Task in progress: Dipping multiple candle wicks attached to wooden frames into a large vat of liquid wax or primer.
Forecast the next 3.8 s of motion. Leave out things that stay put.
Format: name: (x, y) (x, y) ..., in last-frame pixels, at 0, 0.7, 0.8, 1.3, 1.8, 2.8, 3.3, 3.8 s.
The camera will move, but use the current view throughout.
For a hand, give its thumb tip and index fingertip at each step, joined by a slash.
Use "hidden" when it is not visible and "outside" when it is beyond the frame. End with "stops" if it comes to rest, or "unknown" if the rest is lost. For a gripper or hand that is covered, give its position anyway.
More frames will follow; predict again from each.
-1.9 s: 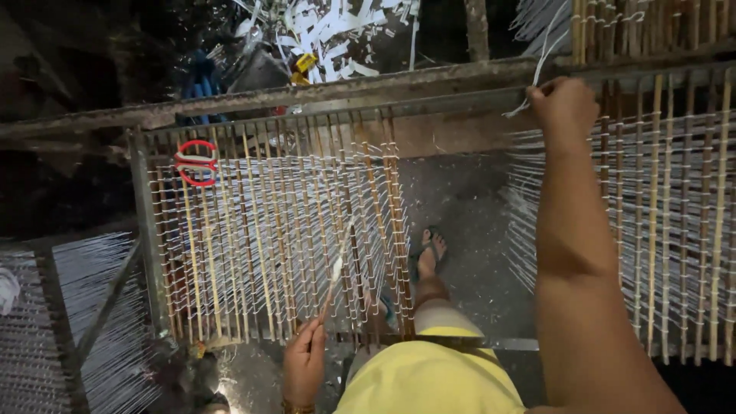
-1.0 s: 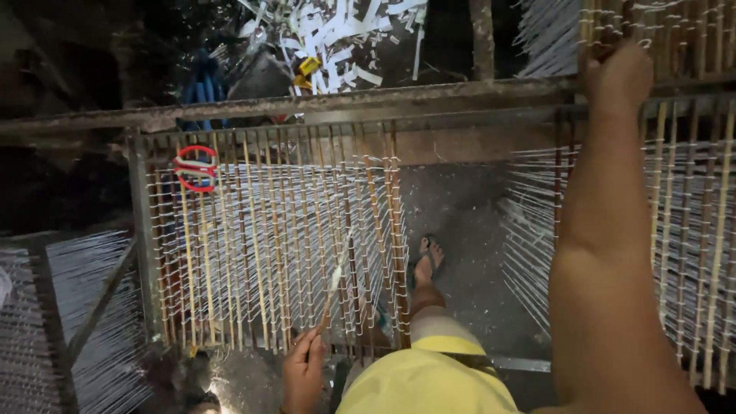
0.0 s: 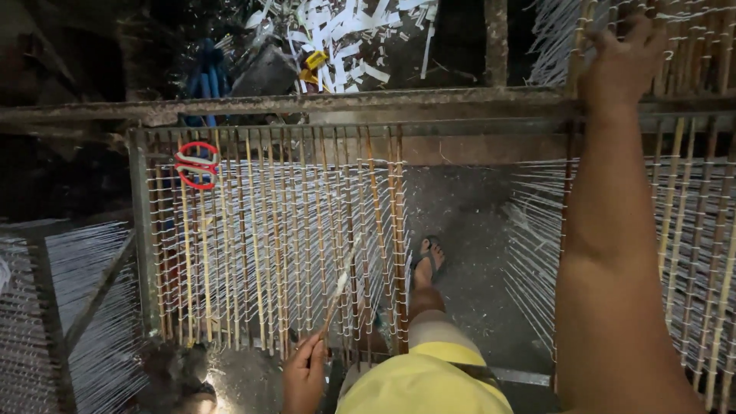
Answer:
wax-coated stick: (336, 301) (335, 305) (334, 306) (331, 308) (319, 288) outside outside outside
bunch of three wooden rods with wicks: (604, 21) (593, 7) (593, 3) outside outside outside outside outside
left hand: (320, 343)/(324, 332) (320, 346)/(325, 335) (319, 346)/(325, 339) (318, 351)/(323, 344) (300, 323)/(311, 305) outside outside outside
right hand: (580, 49)/(589, 36) (580, 30)/(593, 32) (575, 24)/(592, 30) (598, 10)/(604, 19) outside outside outside outside

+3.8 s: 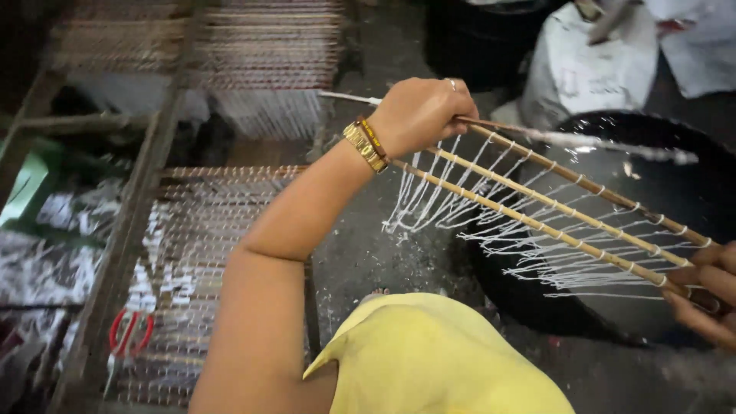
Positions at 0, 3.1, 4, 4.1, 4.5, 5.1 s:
wax-coated stick: (506, 129) outside (542, 173) (472, 183) (403, 293) (413, 277)
bunch of three wooden rods with wicks: (558, 207) outside outside outside (598, 224) (649, 197)
left hand: (463, 126)/(469, 122) outside (523, 195)/(534, 181) (464, 203)/(469, 194) (403, 308)/(398, 304) (411, 293)/(409, 295)
right hand: (671, 296)/(672, 277) outside outside outside (624, 311)/(638, 309) (685, 295)/(697, 292)

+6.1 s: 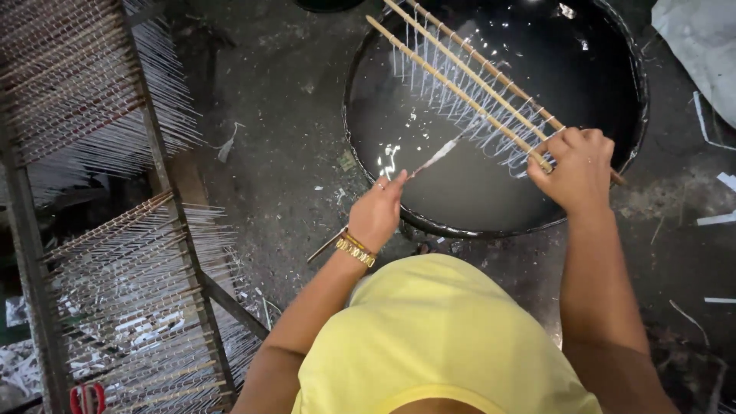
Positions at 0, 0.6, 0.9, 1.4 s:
wax-coated stick: (408, 177) (425, 176) (414, 181) (377, 196)
left hand: (395, 194)/(405, 173) (414, 190)/(426, 167) (405, 198)/(415, 174) (365, 216)/(371, 200)
right hand: (536, 157)/(541, 152) (519, 166)/(533, 159) (521, 164)/(536, 158) (525, 165)/(529, 160)

